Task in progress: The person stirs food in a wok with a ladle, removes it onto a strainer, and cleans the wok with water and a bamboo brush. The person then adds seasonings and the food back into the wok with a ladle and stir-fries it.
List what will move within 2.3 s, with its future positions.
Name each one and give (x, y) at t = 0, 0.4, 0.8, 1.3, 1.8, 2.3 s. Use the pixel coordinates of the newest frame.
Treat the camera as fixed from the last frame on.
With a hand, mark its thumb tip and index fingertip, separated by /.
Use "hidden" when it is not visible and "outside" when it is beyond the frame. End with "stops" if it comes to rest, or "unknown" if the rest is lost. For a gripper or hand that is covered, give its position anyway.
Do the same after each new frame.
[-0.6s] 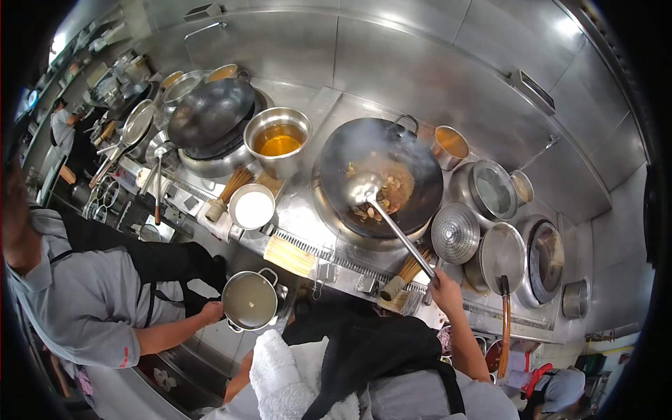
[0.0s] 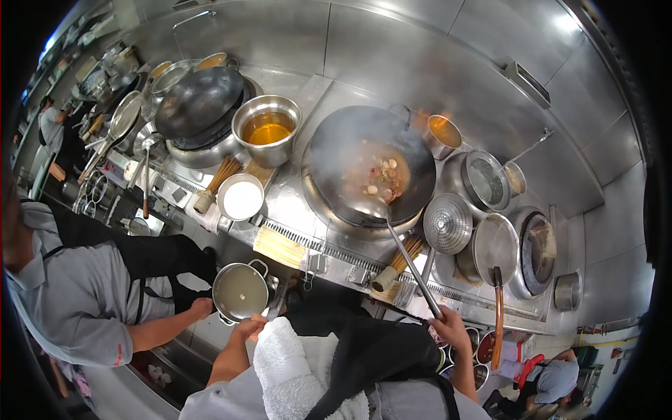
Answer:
long-handled steel ladle: (400, 247) (428, 245) (417, 197) (411, 188) (372, 200) (429, 235)
folded orange cloth: (258, 320) (255, 326) (249, 323) (241, 317) (266, 292) (335, 236)
stir-fry meat and vegetable pieces: (378, 175) (372, 170) (370, 168) (361, 175) (373, 178) (392, 185)
left hand: (261, 318)/(260, 316) (261, 329)/(261, 325) (262, 330)/(262, 324) (244, 312)/(248, 307) (267, 285)/(270, 279) (341, 224)/(342, 221)
right hand: (428, 321)/(429, 317) (458, 316)/(462, 307) (417, 270)/(421, 273) (414, 248)/(413, 246) (396, 262)/(400, 250) (429, 305)/(436, 295)

